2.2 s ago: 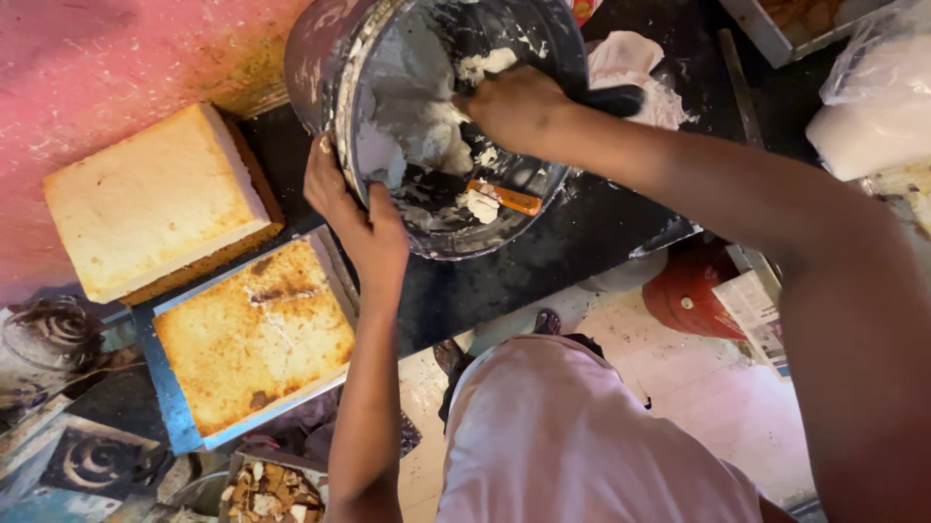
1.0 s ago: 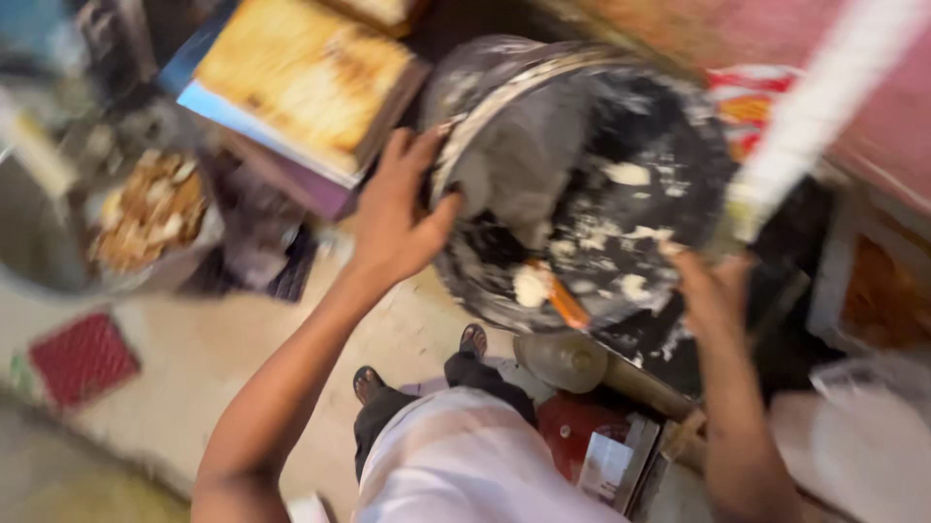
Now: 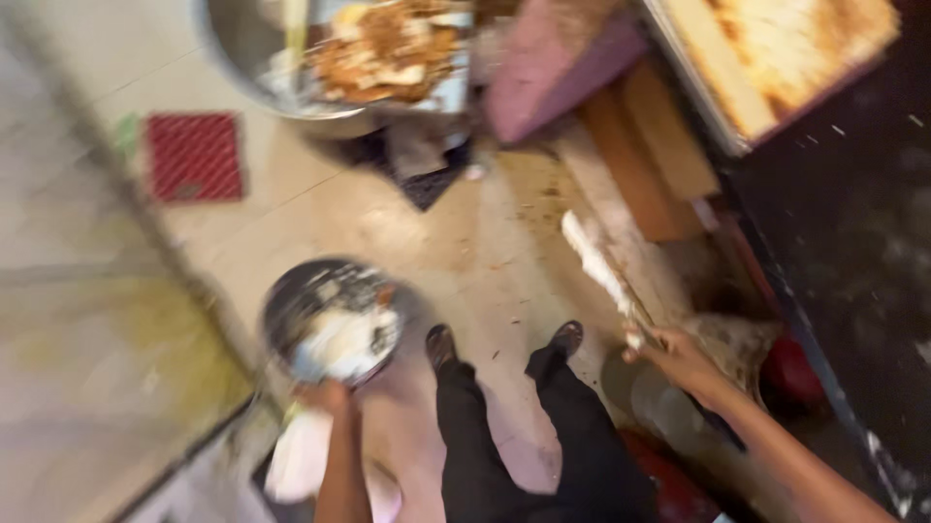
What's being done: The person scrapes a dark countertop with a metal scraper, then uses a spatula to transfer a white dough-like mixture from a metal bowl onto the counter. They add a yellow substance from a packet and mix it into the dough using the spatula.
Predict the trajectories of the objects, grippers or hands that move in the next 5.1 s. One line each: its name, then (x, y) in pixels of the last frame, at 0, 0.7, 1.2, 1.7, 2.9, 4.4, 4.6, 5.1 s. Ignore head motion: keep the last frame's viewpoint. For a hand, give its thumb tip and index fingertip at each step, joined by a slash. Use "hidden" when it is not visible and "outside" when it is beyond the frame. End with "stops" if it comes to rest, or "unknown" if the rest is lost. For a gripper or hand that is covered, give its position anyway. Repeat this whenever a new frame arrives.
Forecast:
long black-handled metal spatula: (623, 298) outside outside outside outside outside outside outside
white dough-like mixture: (919, 450) (919, 450) (919, 450) (919, 450) outside outside outside outside
left hand: (350, 341)/(316, 341) (527, 312)/(522, 284) (861, 394)/(901, 384) (929, 365)/outside outside outside stops
right hand: (633, 346)/(630, 336) (849, 497)/(861, 468) outside outside outside outside outside outside

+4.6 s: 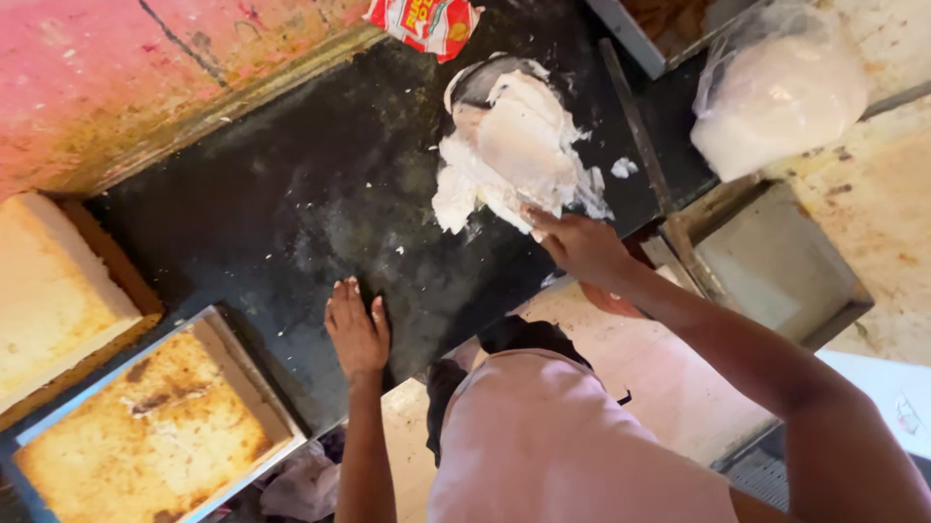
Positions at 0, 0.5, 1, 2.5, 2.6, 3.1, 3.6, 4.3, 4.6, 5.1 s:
long black-handled metal spatula: (527, 208) (531, 233) (580, 190) (722, 128) stops
red and white oil packet: (425, 20) (425, 20) (425, 20) (472, 21) (481, 52) (594, 101) (611, 116) (592, 116) (591, 114) (621, 104)
white dough-like mixture: (509, 148) (507, 154) (506, 148) (541, 117) stops
left hand: (377, 301)/(350, 281) (376, 305)/(348, 284) (371, 293)/(346, 272) outside outside (591, 129)/(616, 121) (641, 108)/(616, 122) (623, 109)/(610, 105) (625, 111)/(614, 106) (648, 119)/(608, 111)
right hand: (552, 236)/(538, 219) (551, 224)/(543, 218) (581, 218)/(571, 194) (579, 52)/outside (561, 32)/outside (605, 31)/(579, 25) (593, 61)/(574, 61) (587, 74)/(566, 69) (589, 76)/(569, 71) (646, 47)/(625, 26)

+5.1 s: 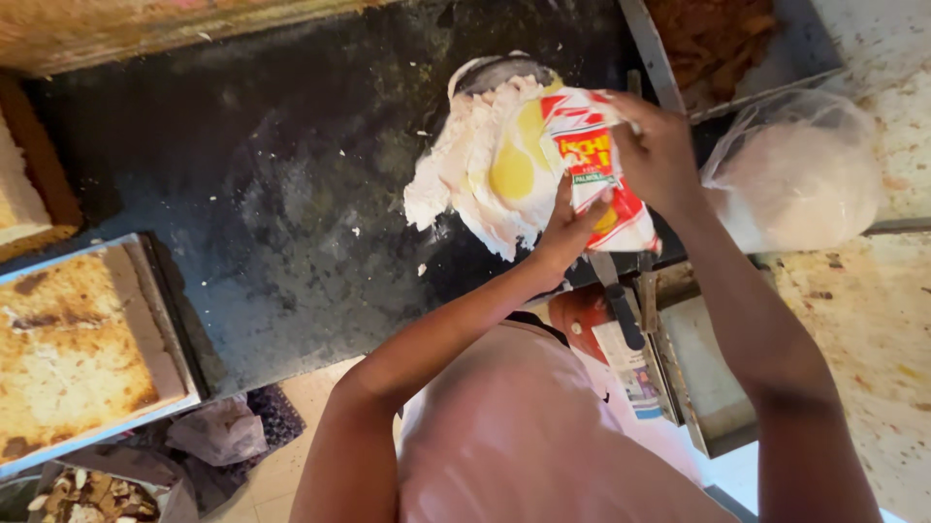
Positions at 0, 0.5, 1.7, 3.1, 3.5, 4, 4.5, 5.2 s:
long black-handled metal spatula: (610, 279) (610, 279) (586, 225) (510, 245) (486, 197) (511, 192) (577, 214) (467, 251)
red and white oil packet: (594, 167) (539, 27) (378, 2) stops
white dough-like mixture: (487, 163) (487, 163) (487, 163) (476, 180) (461, 165) (458, 161) (464, 165) (451, 183)
left hand: (605, 196)/(577, 169) (419, 204)/(408, 167) (308, 223)/(268, 198) (319, 230)/(286, 204) (311, 227)/(278, 199) (302, 230)/(269, 202) stops
right hand: (619, 124)/(606, 95) outside (590, 278)/(597, 250) (530, 273)/(521, 247) (521, 227)/(510, 202) (531, 234)/(525, 209) (585, 252)/(592, 220) (491, 291)/(479, 258)

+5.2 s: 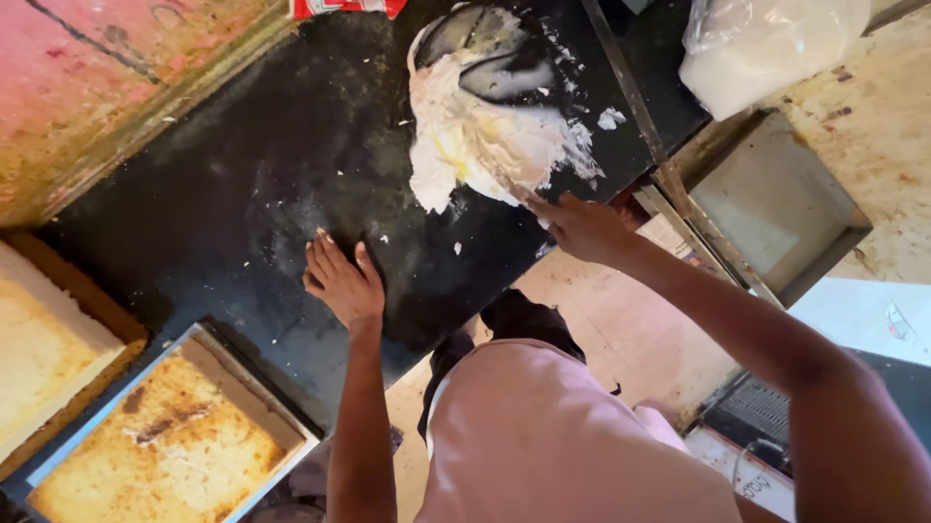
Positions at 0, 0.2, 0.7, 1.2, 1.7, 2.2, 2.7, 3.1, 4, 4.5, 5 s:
long black-handled metal spatula: (521, 193) (530, 139) (491, 199) (527, 156) (538, 116) (553, 154) (606, 124) (512, 199) (540, 133) (555, 124) (627, 76)
white dough-like mixture: (477, 138) (472, 130) (468, 122) (473, 115) (474, 120) (487, 120) (481, 114) (466, 98) (472, 99) (491, 88) (491, 83)
left hand: (360, 242)/(319, 229) (361, 241)/(321, 228) (362, 240)/(324, 229) (359, 246)/(319, 234) (360, 245)/(319, 233) (361, 245)/(320, 232) (372, 253)/(337, 231) (367, 255)/(333, 235) (364, 256)/(330, 235) (362, 251)/(326, 228) (354, 223)/(315, 217)
right hand: (557, 222)/(532, 197) (561, 173)/(545, 158) (524, 227)/(506, 201) (550, 179)/(527, 171) (564, 151)/(548, 143) (566, 180)/(546, 156) (623, 163)/(624, 123) (525, 236)/(517, 216) (554, 168)/(533, 145) (548, 170)/(533, 143) (634, 107)/(625, 98)

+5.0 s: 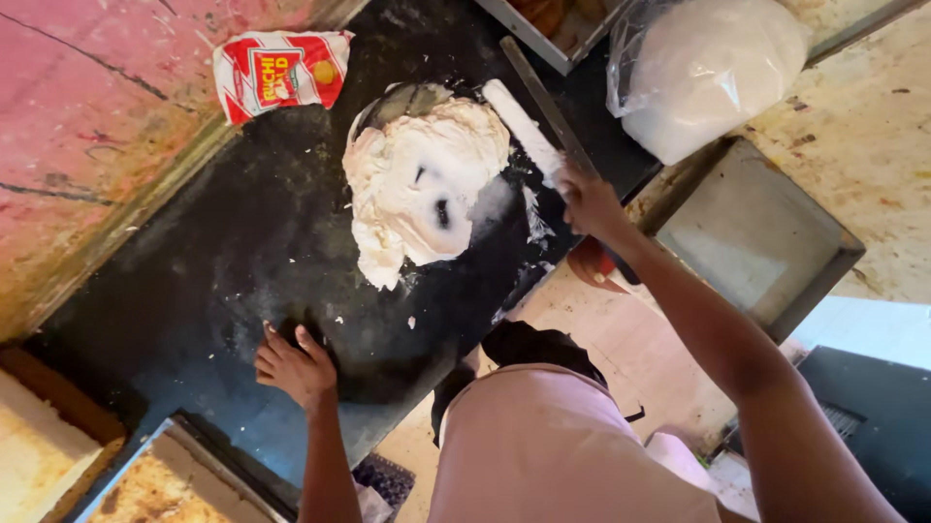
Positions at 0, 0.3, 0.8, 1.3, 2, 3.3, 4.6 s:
long black-handled metal spatula: (550, 163) (492, 216) (506, 202) (527, 149) (497, 158) (448, 208) (493, 166)
white dough-like mixture: (422, 182) (415, 208) (424, 198) (427, 194) (425, 203) (396, 195) (418, 188)
right hand: (559, 191)/(552, 181) (510, 222)/(498, 195) (526, 225)/(499, 212) (567, 176)/(548, 147) (511, 166)/(487, 148) (461, 248)/(454, 229) (517, 211)/(496, 190)

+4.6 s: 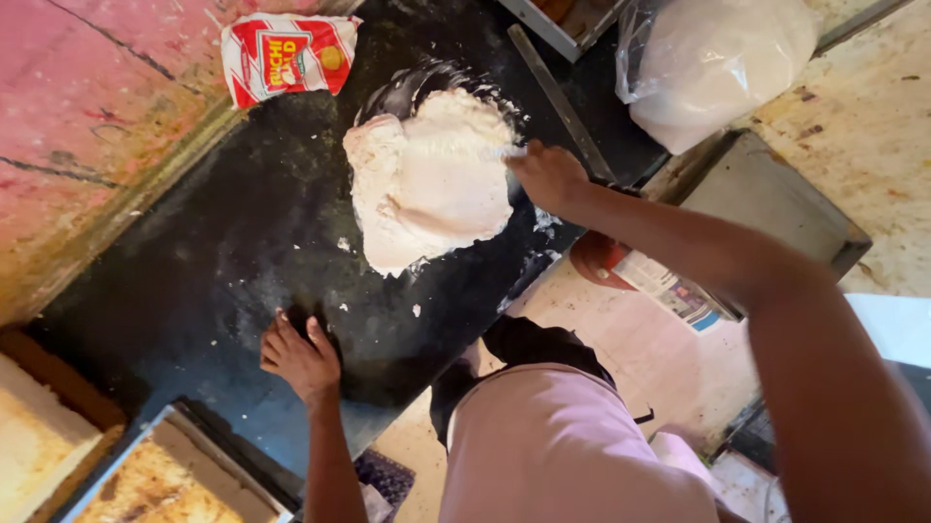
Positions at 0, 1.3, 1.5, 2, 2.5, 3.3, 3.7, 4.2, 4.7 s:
long black-handled metal spatula: (506, 154) (508, 166) (496, 232) (554, 200) (444, 263) (421, 282) (445, 240) (489, 251) (490, 261)
white dough-like mixture: (432, 177) (427, 182) (431, 178) (427, 177) (415, 176) (417, 159) (405, 163) (428, 187) (436, 196)
left hand: (313, 318)/(279, 309) (314, 314)/(282, 304) (314, 316)/(281, 306) (315, 319)/(285, 308) (321, 318)/(291, 308) (318, 316)/(284, 312) (307, 320)/(271, 315) (292, 218)/(251, 191) (308, 194)/(267, 163)
right hand: (530, 198)/(509, 178) (520, 211)/(496, 191) (515, 232)/(500, 213) (574, 238)/(562, 214) (459, 283)/(458, 264) (456, 315)/(438, 292) (454, 269)/(442, 253) (501, 275)/(496, 253) (508, 286)/(502, 276)

